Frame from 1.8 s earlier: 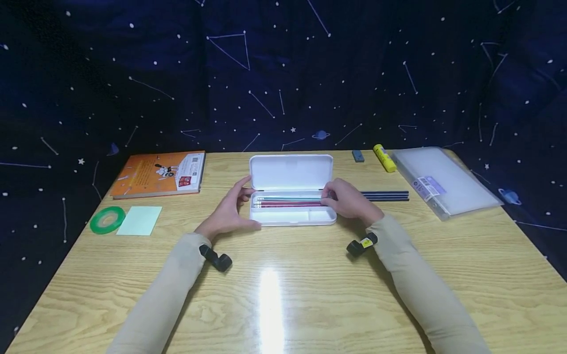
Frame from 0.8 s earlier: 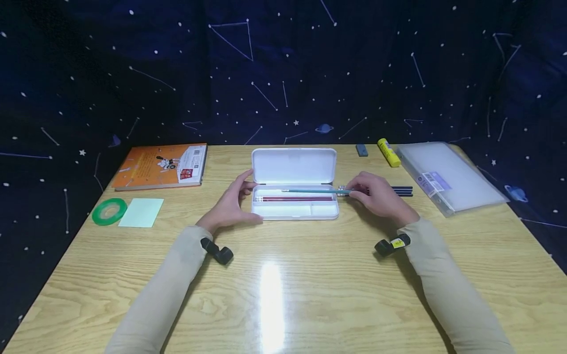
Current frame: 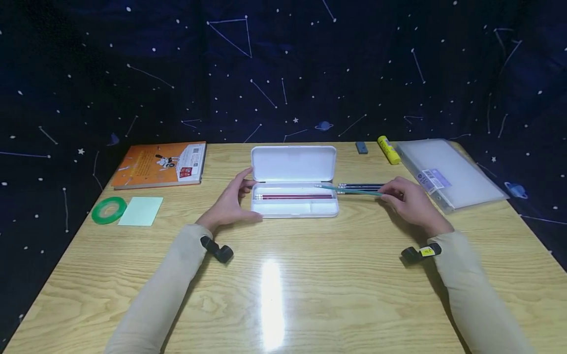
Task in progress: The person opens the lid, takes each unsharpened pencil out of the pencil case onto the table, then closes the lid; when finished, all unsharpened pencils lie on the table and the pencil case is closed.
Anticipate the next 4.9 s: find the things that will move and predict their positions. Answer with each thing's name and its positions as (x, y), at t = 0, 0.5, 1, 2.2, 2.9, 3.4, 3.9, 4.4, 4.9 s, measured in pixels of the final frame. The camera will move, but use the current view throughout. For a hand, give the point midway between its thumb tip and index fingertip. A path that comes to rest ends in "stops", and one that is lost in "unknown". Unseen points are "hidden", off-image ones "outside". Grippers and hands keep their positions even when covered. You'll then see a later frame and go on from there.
teal pencil: (351, 191) (372, 191) (374, 198) stops
right hand: (385, 195) (410, 196) (409, 199) (397, 194) (359, 190) (337, 190) (329, 195) stops

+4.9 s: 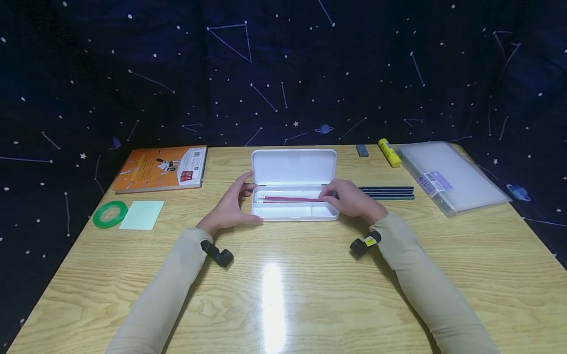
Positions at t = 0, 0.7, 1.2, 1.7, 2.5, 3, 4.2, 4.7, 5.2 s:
red pencil: (294, 199) (293, 197) (293, 201) (293, 201) (297, 195) (329, 193) (375, 202) stops
right hand: (327, 198) (326, 198) (323, 201) (323, 203) (328, 197) (357, 197) (403, 203) (404, 204) (393, 204)

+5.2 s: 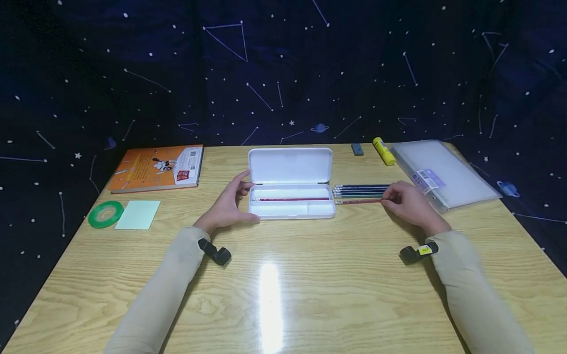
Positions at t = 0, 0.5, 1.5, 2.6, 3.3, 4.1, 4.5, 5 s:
red pencil: (290, 199) (290, 199) (290, 199) (289, 196) (289, 195) (290, 193) (292, 189) (332, 184)
right hand: (388, 201) (387, 197) (339, 194) (320, 200) (321, 193) (325, 189) (335, 185) (369, 185)

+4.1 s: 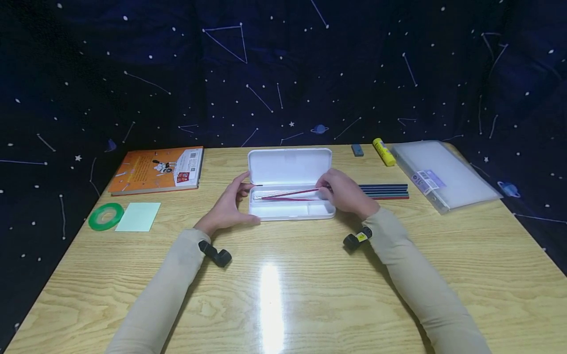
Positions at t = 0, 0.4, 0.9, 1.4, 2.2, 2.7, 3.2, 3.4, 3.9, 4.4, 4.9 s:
red pencil: (290, 194) (292, 190) (332, 185) (369, 189) (373, 200) (373, 205) (373, 206) (372, 201) stops
right hand: (325, 190) (335, 186) (369, 186) (396, 191) (415, 197) (406, 203) (396, 206) (396, 202) (386, 193) (348, 187) (322, 199)

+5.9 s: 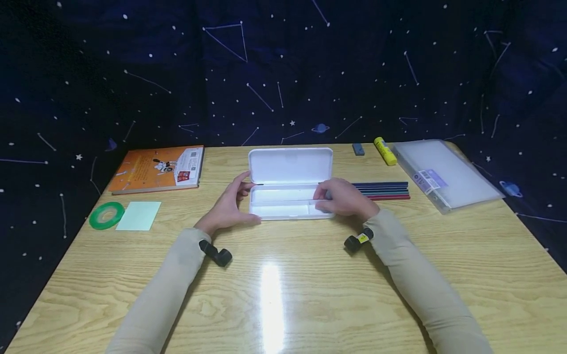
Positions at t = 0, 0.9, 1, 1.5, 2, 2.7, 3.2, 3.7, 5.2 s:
red pencil: hidden (293, 198) (294, 198) (307, 195) (339, 191) (371, 198) stops
right hand: (321, 204) (324, 202) (325, 201) (340, 196) (372, 194) (406, 198) (405, 204) (403, 203) (360, 175)

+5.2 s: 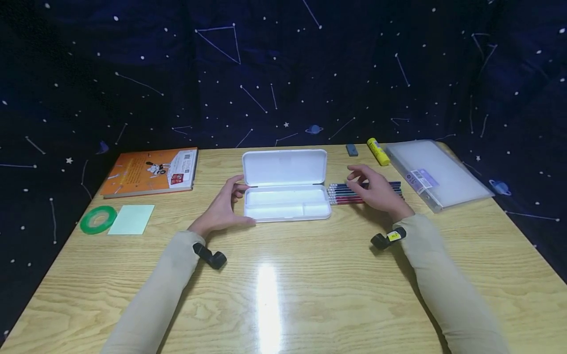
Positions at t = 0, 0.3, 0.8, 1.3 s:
right hand: (353, 175) (336, 168) (332, 161) (330, 180)

